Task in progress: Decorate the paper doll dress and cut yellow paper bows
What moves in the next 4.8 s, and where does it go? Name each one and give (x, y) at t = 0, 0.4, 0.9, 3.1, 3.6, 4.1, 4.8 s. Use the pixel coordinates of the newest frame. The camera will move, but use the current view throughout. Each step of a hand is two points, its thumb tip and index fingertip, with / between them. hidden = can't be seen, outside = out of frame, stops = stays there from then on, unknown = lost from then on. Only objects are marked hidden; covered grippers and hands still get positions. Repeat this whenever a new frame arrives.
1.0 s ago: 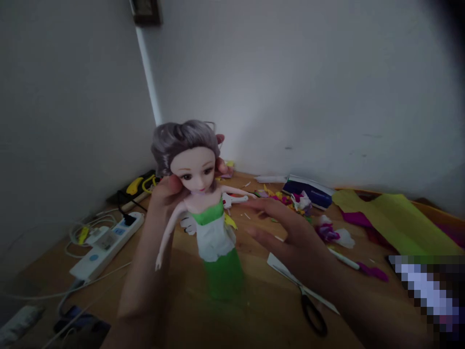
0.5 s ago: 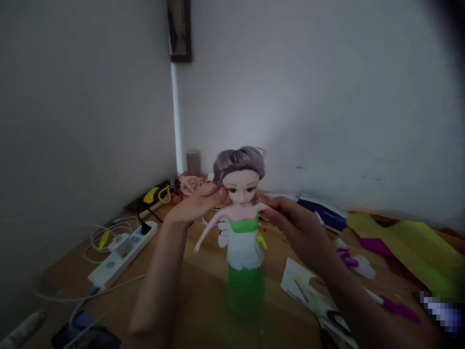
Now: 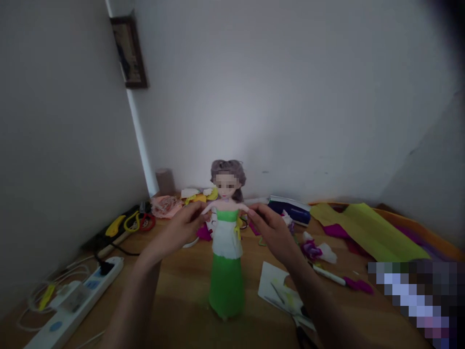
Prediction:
doll in green and white paper dress: (227, 238) (228, 241) (227, 241) (209, 276) (243, 297) (248, 317) (251, 333)
white paper wings with pink dots: hidden hidden hidden (229, 265) (248, 290) (253, 308) (251, 328)
right hand: (247, 210)/(243, 216) (250, 209)/(241, 212) (244, 223)/(242, 219) (256, 292)/(240, 250) (290, 314)/(271, 292) outside/(287, 345) (259, 308)/(248, 305)

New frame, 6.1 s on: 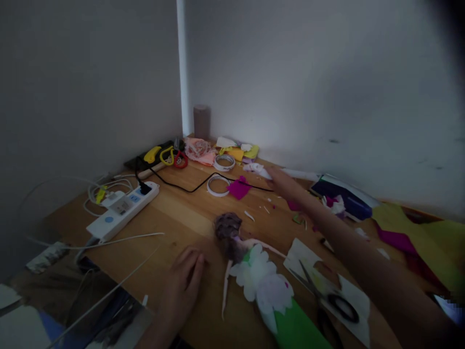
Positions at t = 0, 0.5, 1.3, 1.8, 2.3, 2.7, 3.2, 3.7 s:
white hot glue gun: (258, 170) (307, 224) (280, 244) (282, 242) (288, 231) (289, 243) (283, 245) (289, 238)
left hand: (202, 257)/(208, 268) (224, 303)/(241, 278) (226, 308)/(243, 281) (229, 313)/(243, 282) stops
right hand: (263, 180)/(260, 175) (312, 234)/(301, 226) (289, 247)/(289, 254) (293, 248)/(291, 250) (298, 234)/(288, 238) (297, 245)/(297, 250) (291, 249)/(293, 250) (298, 241)/(294, 243)

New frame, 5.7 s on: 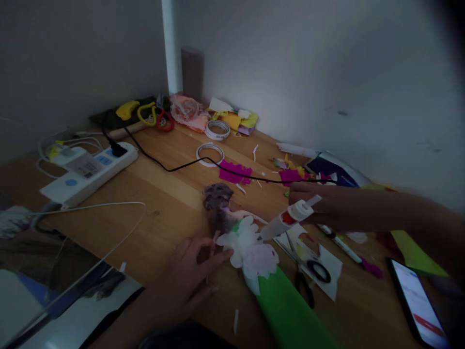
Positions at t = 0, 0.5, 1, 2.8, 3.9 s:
white hot glue gun: (286, 219) (299, 206) (270, 219) hidden (260, 220)
right hand: (299, 217)/(294, 224) (311, 208)/(296, 214) (281, 217)/(281, 223) unknown

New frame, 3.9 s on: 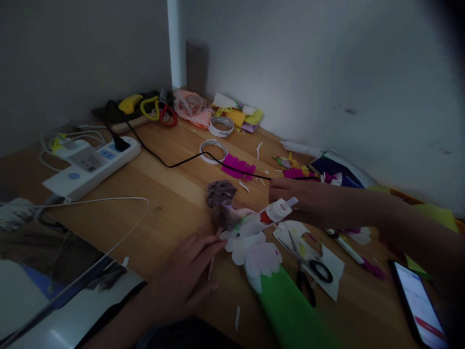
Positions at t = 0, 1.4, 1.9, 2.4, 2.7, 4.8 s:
white hot glue gun: (265, 218) hidden (274, 230) (272, 222) (274, 221) (306, 189)
left hand: (217, 279)/(227, 246) (219, 282)/(228, 246) (218, 279)/(227, 245) (219, 281)/(228, 244) (218, 279)/(228, 243) (216, 213)/(230, 209)

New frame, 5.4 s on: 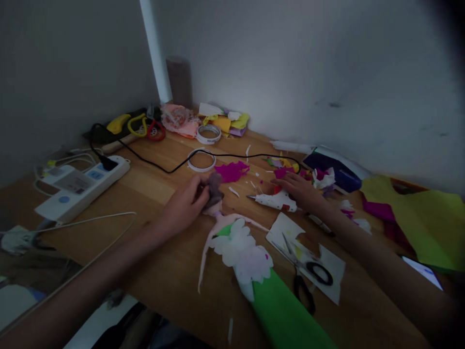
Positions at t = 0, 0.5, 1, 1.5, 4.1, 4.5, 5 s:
left hand: (209, 188)/(212, 191) (235, 209)/(237, 206) (213, 252)/(228, 254) (188, 268)/(214, 263) unknown
right hand: (290, 192)/(271, 184) (296, 202)/(284, 199) (281, 257)/(271, 250) (281, 254)/(269, 261) (292, 280)/(287, 287) (275, 262)/(263, 264) (264, 265)/(257, 265)

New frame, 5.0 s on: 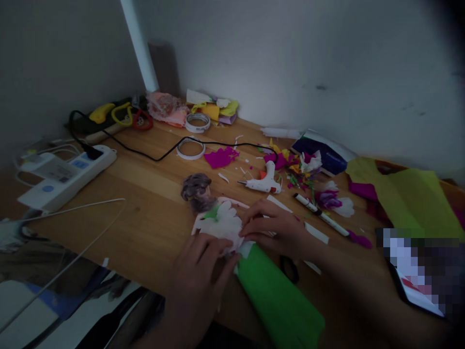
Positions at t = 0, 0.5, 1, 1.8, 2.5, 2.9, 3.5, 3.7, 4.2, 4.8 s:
white paper wings with pink dots: (237, 245) (239, 242) (230, 234) (219, 226) (218, 225) (218, 224) (218, 221) (218, 221) (218, 223) (215, 225)
left hand: (232, 255)/(231, 252) (221, 246)/(222, 247) (208, 247)/(206, 248) (202, 239)/(200, 247) (202, 238)/(199, 246) (208, 242)/(212, 232) (213, 250)/(218, 234) (204, 247)/(214, 239) (198, 243)/(207, 241) (199, 248)/(206, 239)
right hand: (246, 237)/(240, 238) (251, 238)/(252, 233) (245, 223)/(245, 225) (232, 207)/(231, 210) (230, 206)/(228, 207) (227, 208)/(224, 205) (231, 214)/(231, 215) (233, 230)/(228, 229) (234, 232)/(225, 233) (233, 230)/(223, 230)

